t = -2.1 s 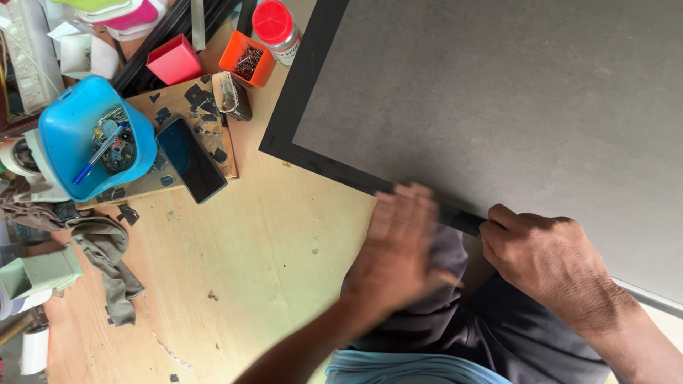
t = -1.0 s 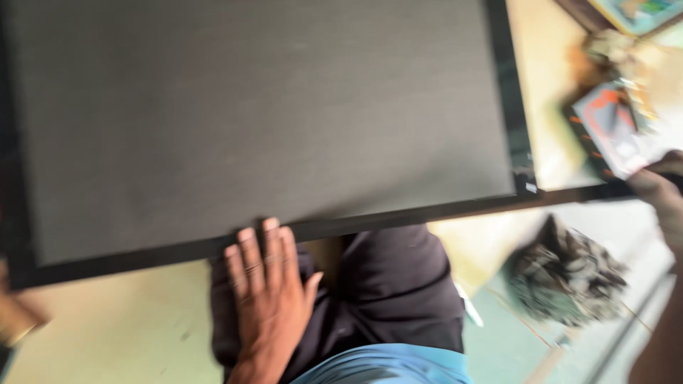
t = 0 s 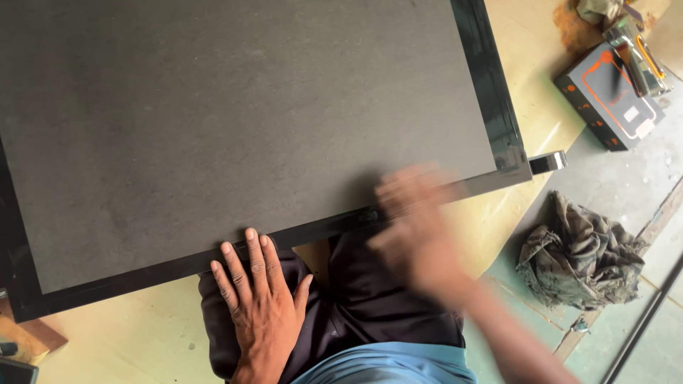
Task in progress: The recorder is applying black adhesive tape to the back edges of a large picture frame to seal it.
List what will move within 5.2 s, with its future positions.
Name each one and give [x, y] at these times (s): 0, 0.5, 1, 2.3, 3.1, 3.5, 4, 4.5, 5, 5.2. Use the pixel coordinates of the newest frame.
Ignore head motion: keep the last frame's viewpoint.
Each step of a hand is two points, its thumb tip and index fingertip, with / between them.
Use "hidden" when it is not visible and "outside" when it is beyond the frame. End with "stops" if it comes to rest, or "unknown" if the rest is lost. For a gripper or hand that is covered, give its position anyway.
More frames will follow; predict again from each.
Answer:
large picture frame with dark backing: [251, 123] [247, 127] [264, 115] [248, 119] [192, 151] stops
roll of black tape: [549, 162] [549, 162] [549, 162] [549, 162] [544, 203] [559, 194] [590, 157] [276, 225] [219, 291] [182, 305]
white utility knife: [465, 298] [465, 298] [465, 298] [473, 283] [535, 263] [522, 242] [511, 262] [489, 288] hidden hidden
left hand: [310, 279]/[262, 239] [303, 275]/[256, 237] [306, 273]/[259, 237] [292, 249]/[302, 215] [525, 215]/[513, 214] [532, 208]/[547, 201] [551, 192]/[561, 174] [296, 249]/[304, 231] [258, 326]/[249, 306] [224, 331]/[208, 317]
right hand: [414, 222]/[413, 185] [405, 250]/[436, 183] [472, 194]/[521, 144] [476, 296]/[491, 280] [547, 276]/[557, 258] [526, 251]/[538, 232] [514, 262]/[525, 245] [506, 209]/[488, 191] [303, 304]/[291, 264] [271, 317]/[268, 287]

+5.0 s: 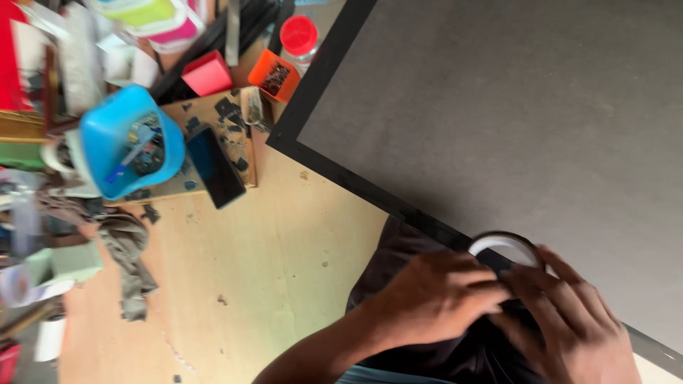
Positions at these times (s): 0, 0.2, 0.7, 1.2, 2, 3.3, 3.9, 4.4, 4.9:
large picture frame with dark backing: [512, 128] [512, 128] [512, 128] [512, 128] [512, 128] [499, 130] [512, 135] [528, 147] [499, 132]
roll of black tape: [505, 258] [479, 245] [473, 263] [515, 274] [454, 236] [445, 220] [509, 252] [583, 288] hidden
left hand: [497, 306]/[505, 287] [477, 288]/[478, 269] [447, 256]/[440, 239] [287, 116]/[278, 117] [286, 121]/[280, 121] [278, 115]/[279, 121] [471, 299]/[447, 214] [469, 285]/[443, 211] [473, 287]/[453, 218]
right hand: [505, 317]/[528, 280] [478, 304]/[495, 280] [466, 306]/[487, 292] [503, 278]/[509, 246] [466, 241]/[466, 229] [468, 234]/[473, 241] [479, 231]/[477, 229] [547, 284]/[550, 248] unknown

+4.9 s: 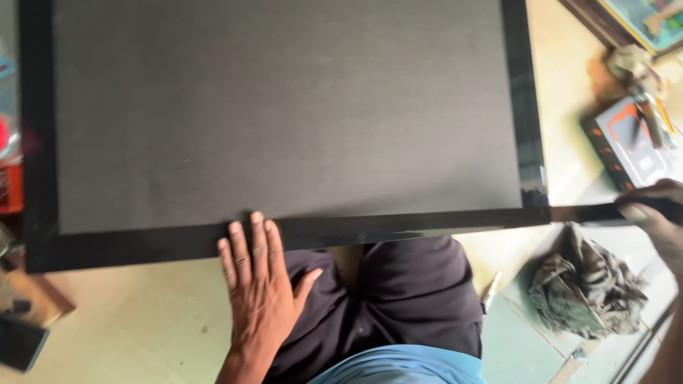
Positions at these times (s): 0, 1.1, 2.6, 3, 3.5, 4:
large picture frame with dark backing: [283, 112] [310, 111] [312, 107] [330, 114] [278, 118] [319, 108]
left hand: [323, 272]/[269, 223] [332, 273]/[288, 222] [365, 272]/[314, 217] [432, 313]/[420, 225] [276, 281]/[202, 217] [109, 229]/[13, 204]

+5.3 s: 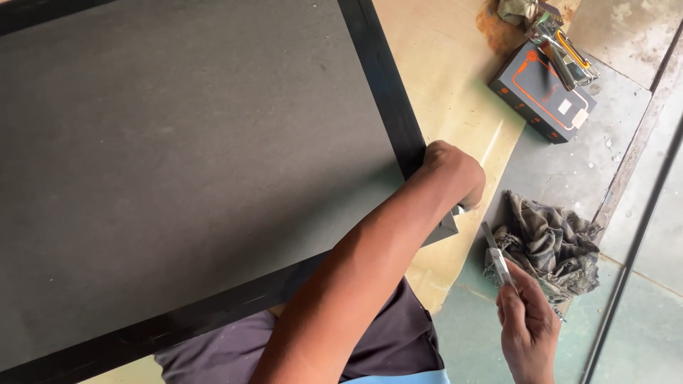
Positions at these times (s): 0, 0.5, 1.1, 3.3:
large picture frame with dark backing: [192, 165] [192, 165] [192, 165] [114, 194]
roll of black tape: hidden [498, 206] [513, 171] hidden
white utility knife: [499, 265] [479, 256] [486, 278] hidden
left hand: [476, 199]/[461, 189] [484, 218]/[488, 211] [492, 210]/[496, 201] outside
right hand: [508, 288]/[503, 268] [482, 270]/[493, 250] [483, 282]/[489, 263] [254, 200]/[250, 184]

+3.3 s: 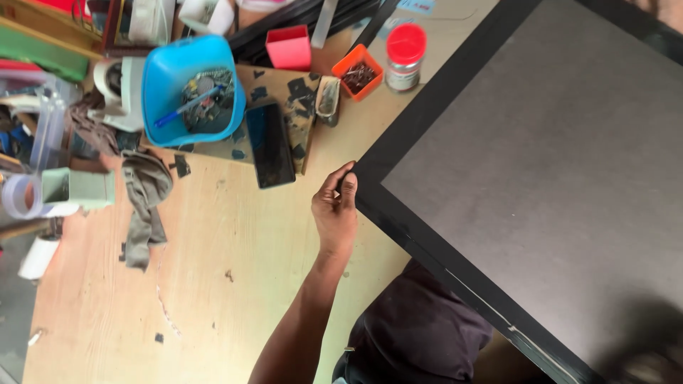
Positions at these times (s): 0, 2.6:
right hand: [632, 352]/[661, 352] outside

